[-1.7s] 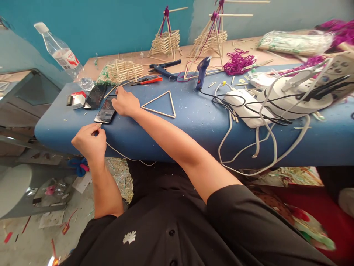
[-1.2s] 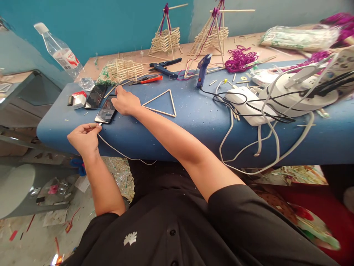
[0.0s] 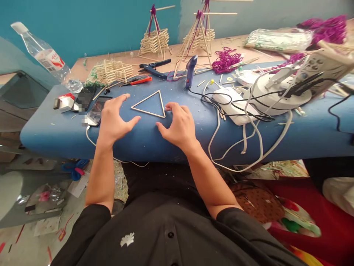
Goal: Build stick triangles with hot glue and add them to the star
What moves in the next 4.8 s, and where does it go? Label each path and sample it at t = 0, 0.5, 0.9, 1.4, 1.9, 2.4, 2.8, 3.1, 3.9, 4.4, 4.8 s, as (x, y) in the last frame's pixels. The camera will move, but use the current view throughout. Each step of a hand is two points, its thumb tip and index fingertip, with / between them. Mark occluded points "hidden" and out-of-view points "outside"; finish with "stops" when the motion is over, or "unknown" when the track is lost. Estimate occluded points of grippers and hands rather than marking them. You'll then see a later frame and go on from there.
wooden stick triangle: (152, 106) (152, 114) (152, 115) (152, 111) (148, 105) (152, 99) (155, 91) (146, 93) (133, 94) (125, 93) (143, 102)
left hand: (138, 118)/(130, 97) (144, 123)/(136, 101) (146, 124)/(139, 104) (146, 124)/(136, 104) (126, 122)/(121, 98) (83, 117)/(121, 89) (167, 119)/(163, 112) (158, 113)/(157, 113) (146, 111)/(145, 110) (137, 110)/(138, 109) (138, 113)/(144, 113)
right hand: (159, 123)/(164, 109) (161, 124)/(166, 108) (162, 127)/(165, 111) (165, 125)/(162, 117) (164, 122)/(164, 120) (165, 124)/(170, 114) (166, 121)/(175, 112) (178, 126)/(184, 103) (165, 123)/(163, 125) (159, 155)/(165, 158) (165, 133)/(159, 117)

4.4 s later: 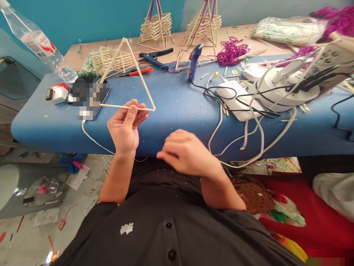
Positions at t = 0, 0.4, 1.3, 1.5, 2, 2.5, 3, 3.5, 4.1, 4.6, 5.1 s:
wooden stick triangle: (123, 84) (143, 95) (145, 86) (144, 86) (153, 90) (150, 90) (153, 92) (148, 93) (153, 104) (145, 99) (152, 104)
left hand: (137, 103)/(137, 102) (137, 106)/(144, 107) (147, 113)/(149, 111) (146, 111)/(148, 110) (150, 111)/(153, 112) (149, 111)/(151, 111) (151, 112)/(153, 114) (150, 121)/(149, 119) (113, 118)/(130, 120) (152, 130)/(156, 121) (147, 114)/(148, 116)
right hand: (159, 151)/(164, 154) (167, 128)/(161, 110) (168, 129)/(166, 122) (169, 132)/(167, 120) (165, 133)/(172, 120) (166, 136)/(168, 122) (165, 134)/(170, 124) (180, 125)/(176, 121) (180, 105)/(178, 105) (169, 121)/(166, 118) (191, 126)/(179, 109)

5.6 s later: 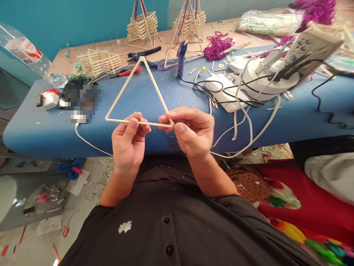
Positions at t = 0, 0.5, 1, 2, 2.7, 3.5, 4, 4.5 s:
wooden stick triangle: (141, 100) (142, 100) (140, 99) (138, 88) (141, 92) (155, 80) (149, 95) (148, 105)
left hand: (141, 119)/(139, 116) (142, 119)/(140, 116) (142, 120)/(140, 116) (140, 115)/(137, 115) (140, 117)/(138, 116) (125, 126)/(134, 119) (150, 124)/(149, 118) (136, 119)/(136, 115)
right hand: (172, 127)/(169, 117) (181, 130)/(172, 119) (175, 130)/(173, 121) (164, 129)/(170, 124) (170, 125)/(166, 120) (184, 104)/(182, 102) (168, 118)/(165, 113) (187, 116)/(179, 103)

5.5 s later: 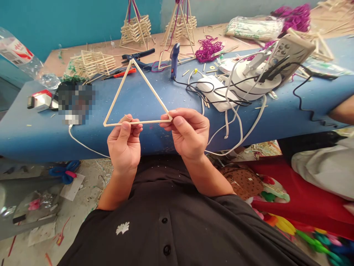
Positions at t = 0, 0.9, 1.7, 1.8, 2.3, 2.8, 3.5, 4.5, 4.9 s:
wooden stick triangle: (136, 102) (126, 102) (125, 101) (124, 103) (125, 104) (143, 127) (140, 118) (140, 123) (144, 120)
left hand: (130, 120)/(129, 118) (127, 126)/(124, 124) (127, 127)/(125, 126) (127, 127)/(125, 126) (130, 129)/(126, 125) (134, 138)/(134, 135) (146, 141)/(143, 138) (145, 144)/(141, 142) (131, 141)/(140, 142)
right hand: (173, 118)/(171, 113) (167, 119)/(166, 115) (165, 115)/(163, 113) (169, 115)/(163, 114) (159, 119)/(161, 115) (162, 119)/(158, 113) (162, 118)/(157, 117) (185, 107)/(169, 112) (175, 106)/(172, 112)

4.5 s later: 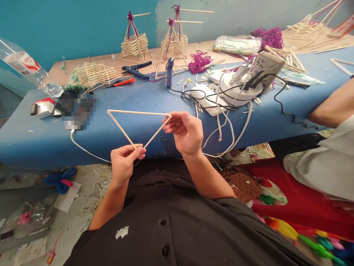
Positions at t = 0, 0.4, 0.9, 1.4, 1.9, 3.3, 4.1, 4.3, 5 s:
wooden stick triangle: (140, 126) (144, 123) (145, 124) (143, 122) (144, 123) (146, 132) (146, 133) (144, 134) (144, 137)
left hand: (144, 147)/(141, 145) (132, 143)/(140, 145) (143, 147)/(139, 145) (138, 145)/(136, 144) (136, 146)/(133, 144) (153, 155)/(149, 156) (151, 155)/(149, 157) (152, 156)/(150, 158) (154, 157)/(151, 159)
right hand: (180, 112)/(167, 116) (171, 111)/(169, 116) (176, 110)/(168, 117) (179, 111)/(165, 120) (173, 116)/(164, 126) (179, 113)/(170, 115) (173, 118)/(168, 119) (168, 122)/(169, 118) (169, 121)/(167, 120)

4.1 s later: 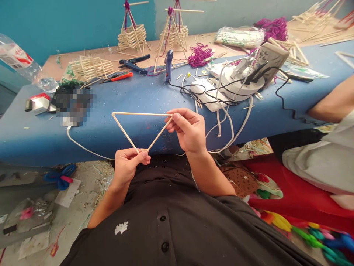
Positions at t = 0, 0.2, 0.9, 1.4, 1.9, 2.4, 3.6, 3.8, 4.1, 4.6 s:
wooden stick triangle: (144, 129) (142, 130) (142, 133) (141, 127) (140, 120) (142, 119) (164, 94) (168, 97) (176, 96) (189, 85)
star-shaped stack of wooden sticks: (93, 69) (93, 69) (93, 69) (93, 69) (93, 69) (93, 69) (93, 69) (95, 68) (93, 68) (133, 98)
left hand: (150, 151)/(147, 153) (150, 152)/(148, 154) (152, 153)/(149, 155) (144, 149)/(140, 149) (133, 141)/(131, 139) (133, 140)/(133, 141) (102, 77)/(101, 80) (99, 65)/(93, 60) (96, 62)/(88, 63) (125, 105)/(129, 104)
right hand: (171, 113)/(167, 114) (166, 117)/(167, 113) (167, 116)/(165, 115) (168, 116)/(167, 118) (167, 117)/(166, 121) (168, 118)/(167, 122) (186, 108)/(184, 111) (190, 110)/(188, 112) (200, 107)/(196, 110) (215, 98)/(206, 106)

